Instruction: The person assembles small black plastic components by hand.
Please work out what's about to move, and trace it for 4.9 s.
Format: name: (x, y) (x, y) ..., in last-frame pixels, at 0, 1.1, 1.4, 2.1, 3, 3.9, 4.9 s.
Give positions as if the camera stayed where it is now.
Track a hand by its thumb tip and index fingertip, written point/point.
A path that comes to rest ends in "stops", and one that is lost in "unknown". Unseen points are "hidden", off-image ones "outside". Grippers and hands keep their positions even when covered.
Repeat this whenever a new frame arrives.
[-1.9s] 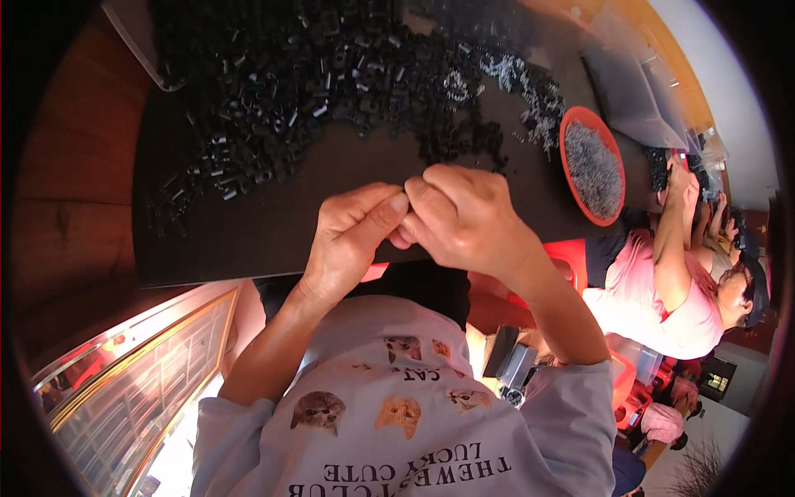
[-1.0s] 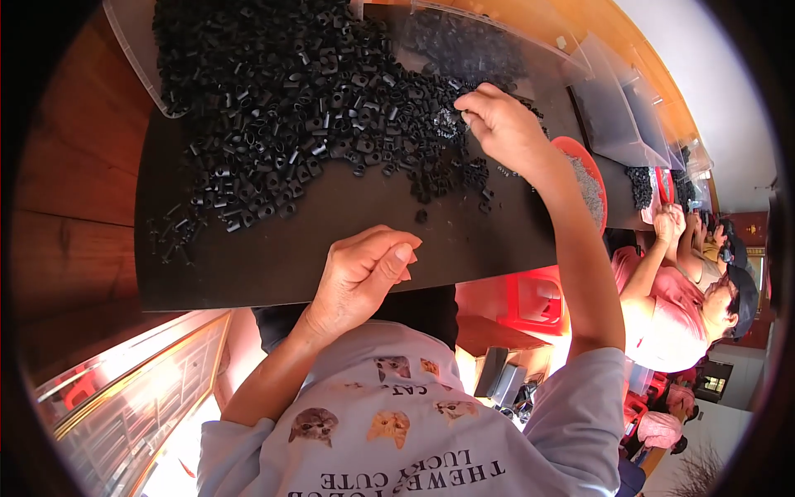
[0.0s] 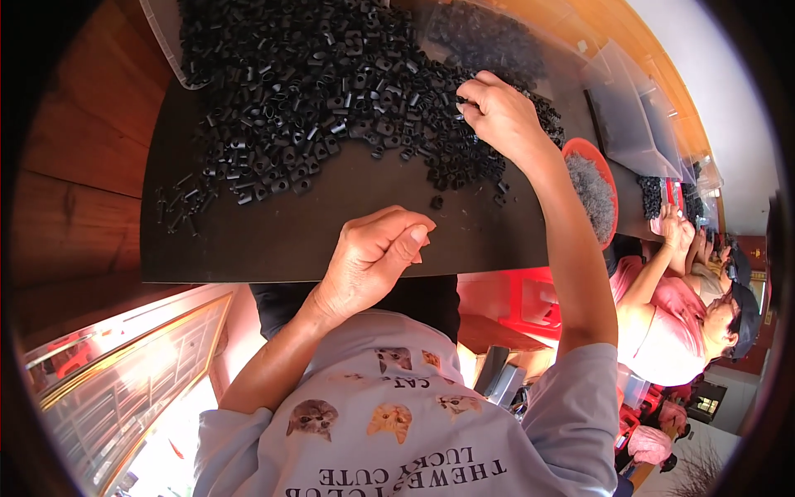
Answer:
black plastic housing: hidden (413, 221) (401, 208) (389, 196) hidden (403, 216) (396, 210)
left hand: (424, 229)/(431, 230) (407, 210)/(409, 233) (391, 196)/(403, 224) (375, 189)/(398, 226) (405, 211)/(408, 234) (390, 210)/(408, 221) (386, 206)/(400, 212)
right hand: (468, 107)/(467, 98) (524, 165)/(517, 150) (481, 179)/(479, 169) (403, 226)/(398, 199) (485, 179)/(481, 165) (516, 133)/(509, 127) (463, 157)/(469, 154)

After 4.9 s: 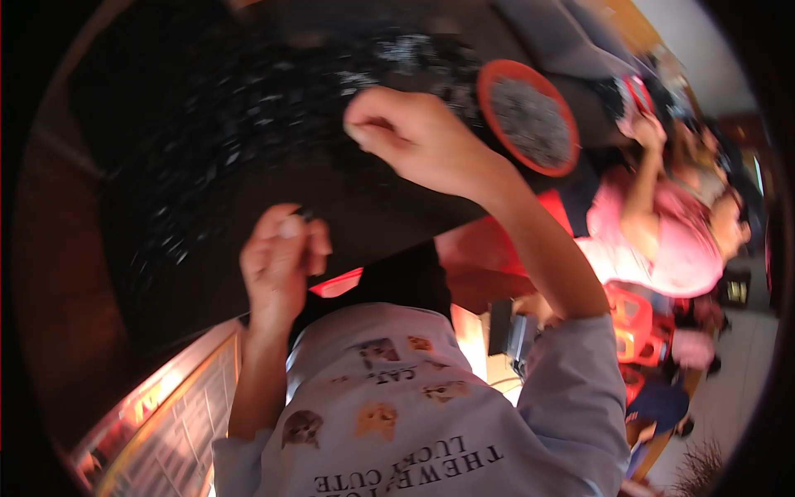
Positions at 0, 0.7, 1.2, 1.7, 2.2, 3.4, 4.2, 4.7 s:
black plastic housing: (303, 215) (317, 214) (314, 211) (308, 203) (320, 205) (316, 196) (318, 204) outside
left hand: (289, 216)/(309, 215) (302, 217)/(328, 219) (306, 214)/(331, 222) (294, 210)/(319, 218) (307, 212)/(330, 214) (300, 205)/(323, 196) (318, 213)/(334, 215) (304, 217)/(327, 195)
right hand: (355, 132)/(361, 126) (322, 201)/(326, 202) (324, 203)/(329, 206) (316, 233)/(316, 187) (342, 201)/(335, 194) (327, 220)/(317, 177) (333, 224)/(323, 199) outside

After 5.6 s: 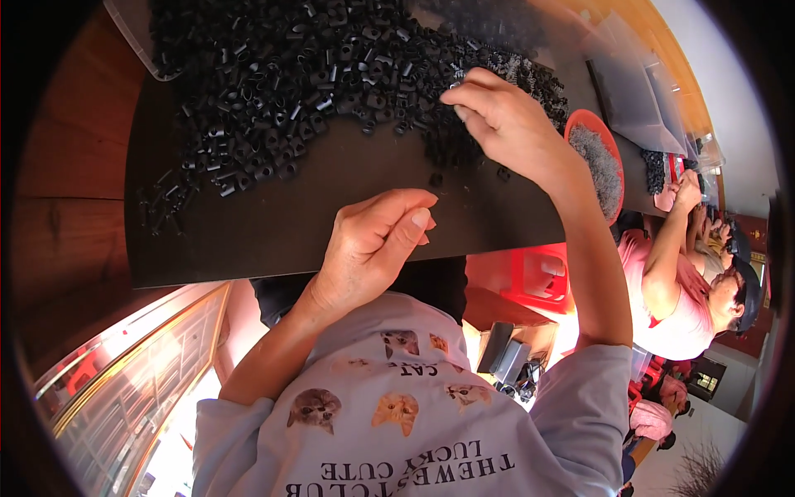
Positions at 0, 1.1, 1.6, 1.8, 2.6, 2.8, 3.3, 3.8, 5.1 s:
black plastic housing: hidden (431, 146) (424, 196) (417, 199) (409, 209) (412, 206) (409, 203) (408, 202) (390, 184)
left hand: (425, 211)/(433, 200) (410, 194)/(417, 179) (428, 206)/(422, 187) (421, 205)/(417, 209) (398, 193)/(405, 223) (399, 189)/(407, 219) (397, 188)/(409, 212) (393, 185)/(406, 217) (377, 179)/(403, 196)
right hand: (473, 112)/(456, 100) (432, 158)/(435, 142) (435, 208)/(434, 186) (445, 207)/(443, 186) (501, 101)/(497, 96) (504, 102)/(499, 95) (518, 99)/(510, 93) (516, 91)/(510, 88) (404, 202)/(396, 175)

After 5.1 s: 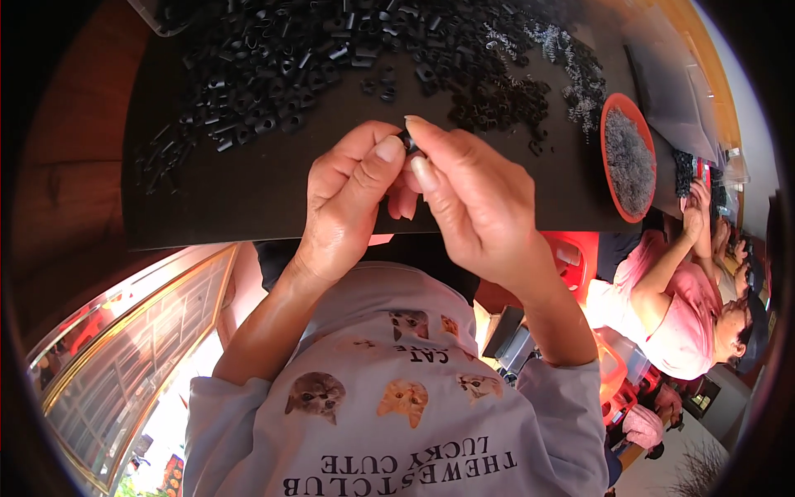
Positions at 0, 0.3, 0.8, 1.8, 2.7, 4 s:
black plastic housing: (406, 142) (424, 156) (428, 159) hidden (430, 157) (441, 159)
small black plastic plunger: hidden hidden hidden (523, 116) (444, 147) (457, 156)
left hand: (391, 135)/(421, 157) (401, 145)/(423, 169) (413, 150)/(426, 178) unknown
right hand: (420, 163)/(413, 130) (443, 175)/(443, 133) (549, 124)/(551, 116) (528, 120)/(533, 112) (457, 148)/(447, 143) (472, 153)/(461, 149)

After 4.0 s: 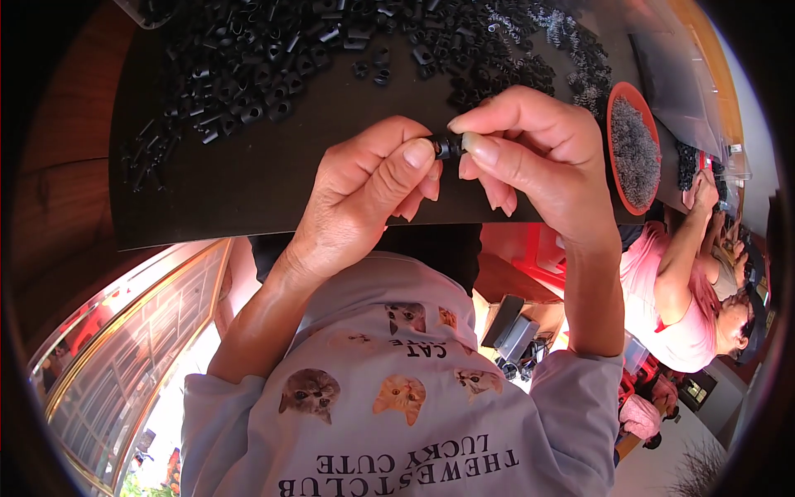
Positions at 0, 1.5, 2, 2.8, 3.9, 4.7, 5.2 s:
black plastic housing: (440, 147) (429, 123) (444, 132) (434, 147) hidden hidden hidden
small black plastic plunger: (457, 144) (443, 118) (447, 123) hidden hidden hidden hidden
black plastic housing: hidden hidden hidden hidden hidden (397, 57) (410, 89)
left hand: (427, 143)/(437, 170) (410, 129)/(433, 139) (425, 140)/(444, 140) (422, 150)/(433, 172) (436, 155)/(441, 172) (438, 153)/(447, 174) (404, 126)/(436, 157)
right hand: (474, 141)/(461, 136) (434, 142)/(433, 106) (439, 155)/(447, 106) (429, 176)/(441, 129) outside (423, 65)/(415, 53) (436, 162)/(430, 134)

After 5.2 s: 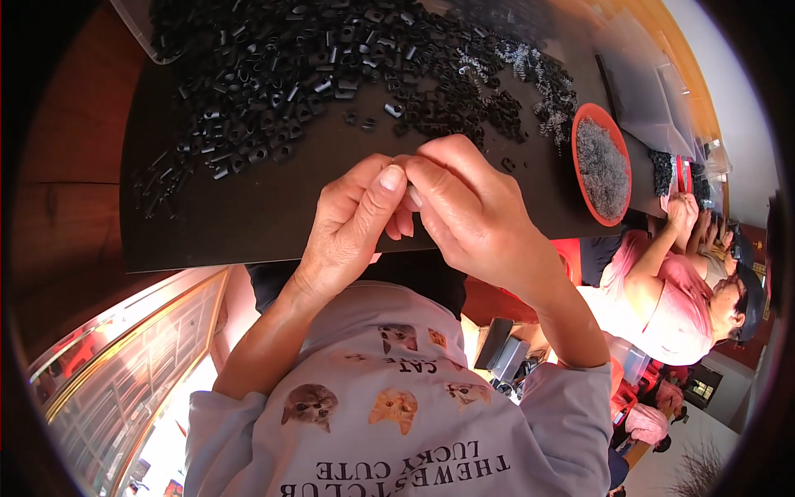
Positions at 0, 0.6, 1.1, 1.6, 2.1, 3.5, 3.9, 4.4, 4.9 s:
black plastic housing: (393, 132) (410, 177) (412, 184) (411, 181) (408, 178) (415, 191) (414, 191) (410, 187) (410, 186)
small metal spring: hidden hidden (478, 81) (473, 89) (414, 169) hidden hidden hidden hidden
small black plastic plunger: hidden hidden hidden hidden hidden hidden (431, 145) (434, 168) (423, 179)
left hand: (388, 166)/(416, 191) (399, 176)/(412, 184) (401, 184)/(412, 191) (403, 183)/(413, 188) (395, 177)/(410, 180) (399, 186)/(414, 204) (403, 185)/(410, 205) (398, 181)/(410, 200) (394, 175)/(410, 198)
right hand: (416, 195)/(410, 172) (487, 116)/(479, 96) (490, 84)/(489, 79) (480, 98)/(474, 83) (421, 170)/(421, 170) (464, 124)/(457, 111) (450, 169)/(450, 161) (447, 170)/(438, 160) (436, 177)/(425, 171)

